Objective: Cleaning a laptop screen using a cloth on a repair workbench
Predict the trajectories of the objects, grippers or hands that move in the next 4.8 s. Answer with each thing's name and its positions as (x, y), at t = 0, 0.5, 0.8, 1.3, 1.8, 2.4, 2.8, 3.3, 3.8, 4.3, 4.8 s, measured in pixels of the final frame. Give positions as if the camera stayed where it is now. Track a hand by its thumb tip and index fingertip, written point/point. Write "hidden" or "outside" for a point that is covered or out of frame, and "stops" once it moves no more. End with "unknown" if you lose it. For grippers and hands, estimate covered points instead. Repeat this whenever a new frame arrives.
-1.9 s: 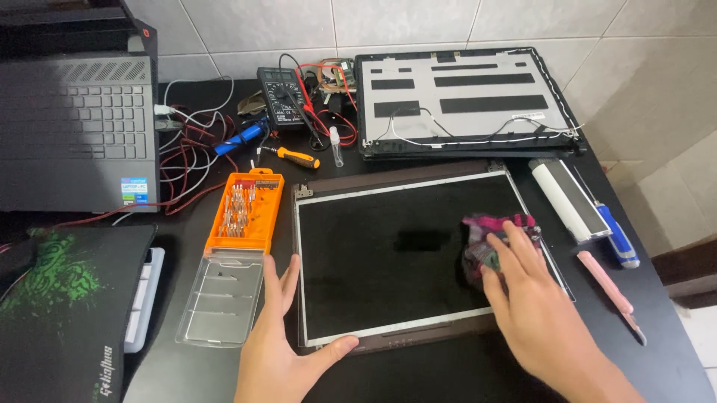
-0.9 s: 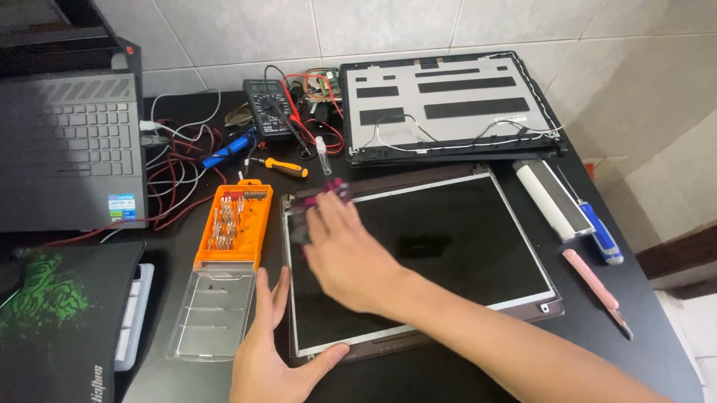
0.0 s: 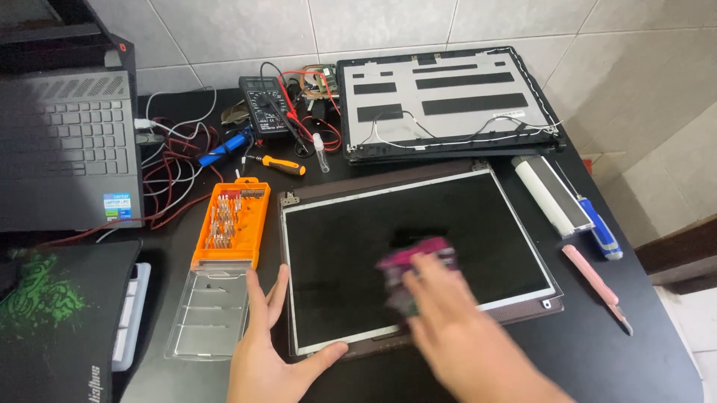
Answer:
pink and purple patterned cloth: (412, 273) (462, 214) (408, 193) (300, 255) (380, 276) (462, 204) (352, 205) (317, 317) (368, 239) (320, 223) (330, 299)
left hand: (341, 345)/(268, 263) (341, 336)/(276, 264) (339, 341)/(271, 264) (337, 344)/(236, 271) (338, 347)/(261, 266) (338, 333)/(274, 264) (335, 342)/(259, 266) (337, 351)/(249, 265) (337, 337)/(253, 262) (338, 343)/(255, 262) (337, 341)/(223, 270)
right hand: (416, 321)/(410, 276) (452, 243)/(458, 204) (394, 226)/(399, 186) (303, 309)/(292, 263) (383, 324)/(374, 276) (451, 231)/(456, 198) (345, 245)/(340, 208) (319, 329)/(301, 300) (379, 273)/(360, 228) (327, 233)/(291, 206) (328, 328)/(312, 295)

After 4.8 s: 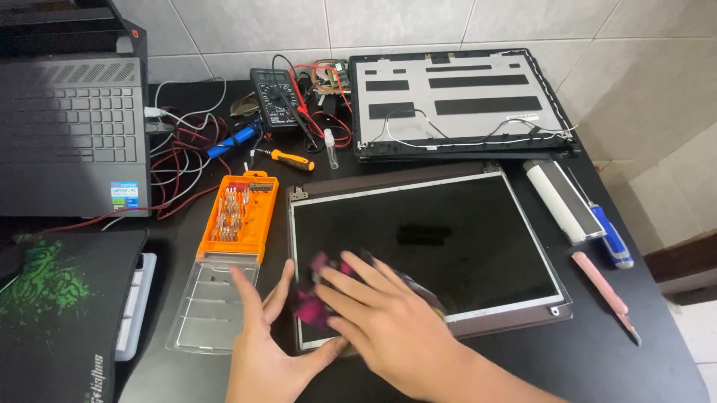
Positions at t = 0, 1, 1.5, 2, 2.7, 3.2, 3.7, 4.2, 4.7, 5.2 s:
pink and purple patterned cloth: (336, 296) (371, 211) (409, 260) (475, 197) (373, 205) (325, 225) (331, 299) (377, 306) (459, 243) (447, 206)
left hand: (341, 339)/(229, 262) (341, 340)/(269, 257) (339, 336)/(234, 260) (341, 330)/(251, 254) (338, 334)/(240, 253) (340, 332)/(233, 256) (339, 336)/(228, 258) (337, 339)/(237, 256) (338, 332)/(248, 253) (340, 333)/(275, 255)
right hand: (334, 325)/(318, 291) (359, 223)/(353, 195) (413, 287)/(400, 252) (469, 212)/(480, 182) (364, 218)/(358, 189) (322, 247)/(303, 221) (335, 328)/(305, 298) (391, 330)/(358, 304) (464, 266)/(456, 232) (435, 212)/(440, 181)

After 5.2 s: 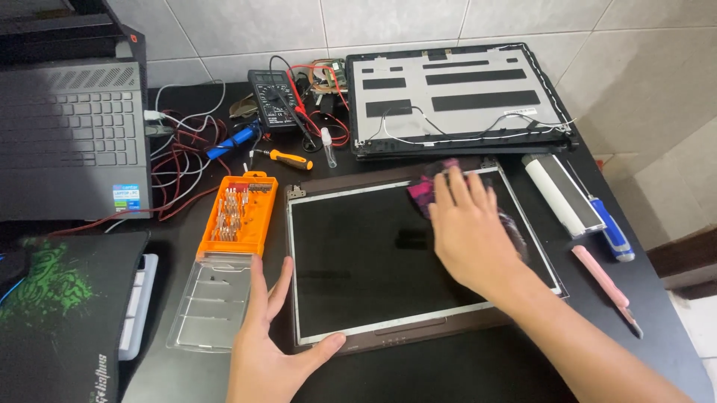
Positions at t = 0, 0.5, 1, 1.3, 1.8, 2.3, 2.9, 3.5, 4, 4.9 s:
pink and purple patterned cloth: (446, 201) (340, 219) (324, 284) (366, 295) (452, 243) (418, 201) (333, 231) (401, 256) (440, 241) (403, 221)
left hand: (341, 330)/(276, 254) (339, 335)/(252, 254) (342, 335)/(242, 257) (338, 332)/(251, 254) (339, 323)/(278, 252) (332, 324)/(266, 252) (331, 326)/(254, 256) (332, 328)/(266, 253) (333, 323)/(281, 254) (334, 323)/(277, 254)
right hand: (434, 208)/(439, 177) (326, 238)/(322, 202) (327, 316)/(304, 282) (367, 320)/(343, 287) (462, 260)/(449, 234) (409, 206)/(407, 182) (315, 252)/(298, 228) (411, 252)/(398, 222) (458, 222)/(424, 190) (396, 240)/(387, 225)

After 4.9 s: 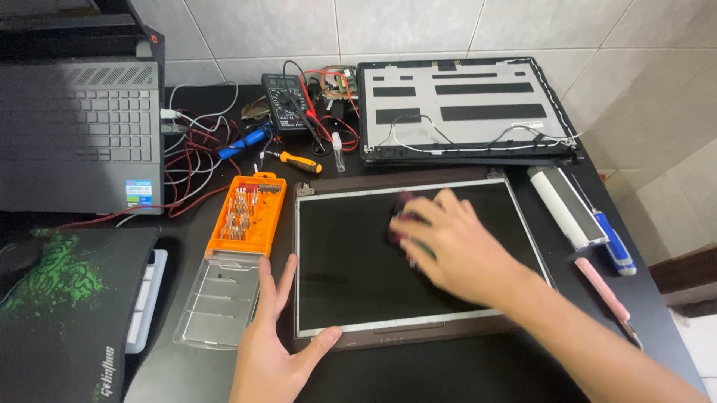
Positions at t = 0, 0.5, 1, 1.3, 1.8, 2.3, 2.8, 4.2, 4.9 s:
pink and purple patterned cloth: (410, 226) (450, 246) (356, 203) (318, 246) (381, 287) (366, 208) (337, 297) (340, 224) (395, 255)
left hand: (338, 324)/(284, 253) (336, 326)/(285, 252) (334, 327)/(265, 252) (335, 328)/(252, 253) (335, 325)/(254, 252) (336, 327)/(261, 251) (337, 330)/(252, 253) (332, 329)/(263, 253) (333, 328)/(263, 253)
right hand: (402, 244)/(394, 229) (443, 257)/(429, 235) (346, 231)/(342, 205) (321, 280)/(307, 261) (388, 317)/(370, 307) (366, 229)/(353, 220) (352, 324)/(329, 320) (342, 242)/(326, 233) (426, 225)/(376, 209)

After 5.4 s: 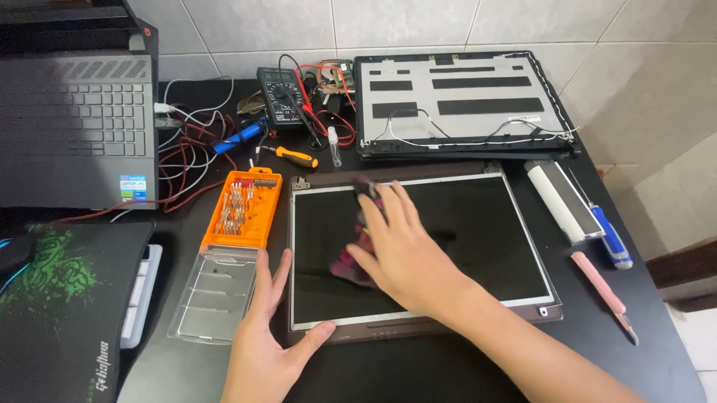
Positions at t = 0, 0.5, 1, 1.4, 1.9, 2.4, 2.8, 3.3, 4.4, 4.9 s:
pink and purple patterned cloth: (364, 235) (296, 281) (417, 276) (432, 218) (300, 273) (434, 266) (461, 223) (309, 243) (454, 223) (314, 252)
left hand: (329, 322)/(260, 247) (333, 323)/(235, 248) (331, 321)/(252, 246) (333, 320)/(279, 246) (331, 323)/(238, 248) (333, 321)/(276, 246) (331, 319)/(262, 242) (330, 328)/(250, 246) (332, 320)/(281, 247) (330, 326)/(250, 248)
right hand: (351, 248)/(359, 202) (300, 294)/(285, 258) (429, 291)/(414, 262) (435, 217)/(434, 188) (303, 288)/(293, 254) (442, 274)/(431, 246) (455, 223)/(460, 193) (306, 252)/(305, 213) (456, 222)/(452, 194) (318, 259)/(307, 226)

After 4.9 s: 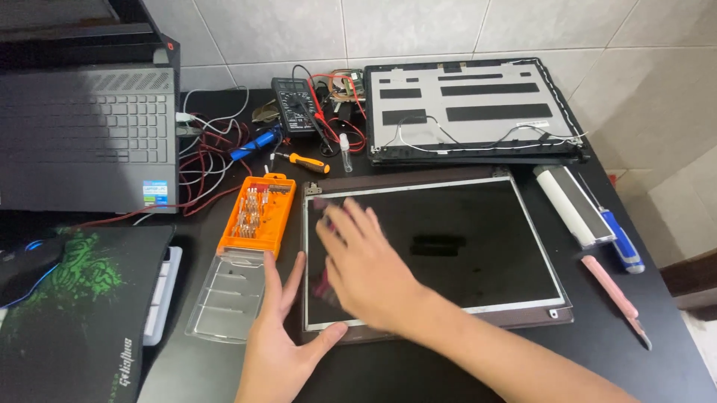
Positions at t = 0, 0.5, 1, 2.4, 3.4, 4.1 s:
pink and purple patterned cloth: (326, 253) (432, 289) (454, 219) (453, 228) (501, 284) (502, 310)
left hand: (341, 325)/(265, 249) (342, 321)/(284, 249) (343, 320)/(291, 248) stops
right hand: (331, 260)/(320, 228) (440, 297)/(419, 263) (455, 219)/(451, 191) (460, 232)/(451, 203) (501, 291)/(499, 254) (505, 319)/(498, 276)

